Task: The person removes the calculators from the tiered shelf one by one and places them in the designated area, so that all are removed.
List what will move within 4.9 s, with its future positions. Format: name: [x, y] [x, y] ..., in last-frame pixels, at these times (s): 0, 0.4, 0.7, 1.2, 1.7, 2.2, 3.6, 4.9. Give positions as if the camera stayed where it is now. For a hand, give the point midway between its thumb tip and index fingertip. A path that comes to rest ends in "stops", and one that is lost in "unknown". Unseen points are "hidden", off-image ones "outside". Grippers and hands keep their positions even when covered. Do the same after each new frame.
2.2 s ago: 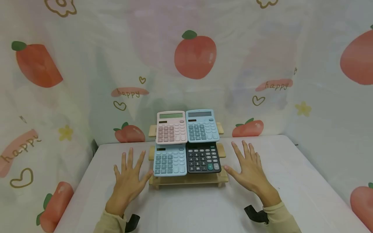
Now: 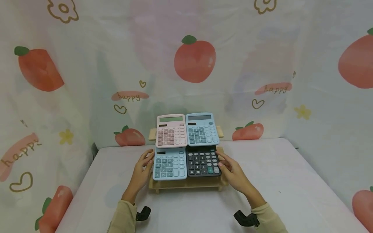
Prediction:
black calculator: [203, 162] [203, 162] [204, 161] [212, 162] [222, 162] [231, 162] [249, 153] [239, 161]
right hand: [223, 157] [223, 156] [225, 157] [232, 156] [241, 157] [250, 156] [269, 153] [258, 160]

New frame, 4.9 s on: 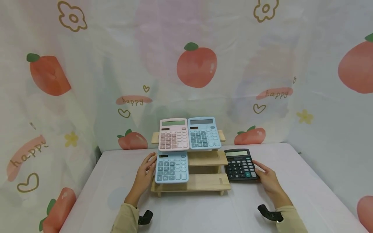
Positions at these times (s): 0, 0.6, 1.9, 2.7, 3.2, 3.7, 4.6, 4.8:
right hand: [260, 164] [261, 165] [261, 161] [257, 155] [249, 154] [242, 155] [216, 165] [209, 168]

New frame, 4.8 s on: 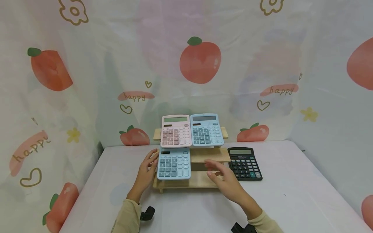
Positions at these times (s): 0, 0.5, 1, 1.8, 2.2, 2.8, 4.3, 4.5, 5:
light blue calculator: [174, 162] [174, 162] [174, 163] [179, 166] [180, 166] [183, 169] [200, 159] [206, 154] [221, 145]
right hand: [212, 166] [198, 170] [196, 172] [201, 170] [202, 170] [205, 171] [225, 162] [231, 158] [246, 150]

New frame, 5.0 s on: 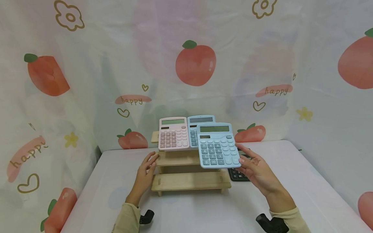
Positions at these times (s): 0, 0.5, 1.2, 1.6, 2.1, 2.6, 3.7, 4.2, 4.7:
light blue calculator: [218, 146] [227, 141] [240, 137] [245, 138] [253, 138] [261, 143] [271, 157] [270, 160] [270, 161]
right hand: [243, 151] [253, 147] [265, 143] [269, 143] [277, 144] [284, 145] [296, 159] [295, 163] [295, 163]

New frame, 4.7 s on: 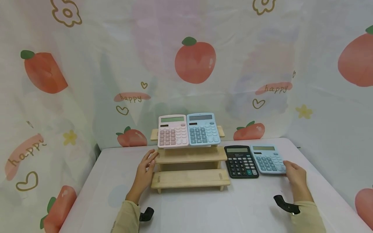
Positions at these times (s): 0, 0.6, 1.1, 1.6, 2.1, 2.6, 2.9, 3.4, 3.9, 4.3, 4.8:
right hand: [294, 161] [291, 157] [281, 151] [268, 148] [250, 147] [238, 148] [234, 144] [226, 138] [223, 135] [223, 135] [226, 135]

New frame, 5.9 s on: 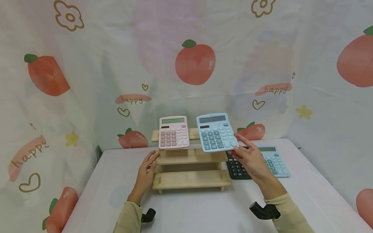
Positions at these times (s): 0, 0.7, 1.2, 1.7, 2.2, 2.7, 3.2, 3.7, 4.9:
light blue calculator: [217, 133] [226, 141] [233, 150] [241, 158] [250, 168] [255, 178] [255, 188] [256, 193] [255, 196]
right hand: [240, 140] [250, 148] [257, 158] [266, 165] [274, 175] [279, 187] [278, 196] [280, 201] [282, 200]

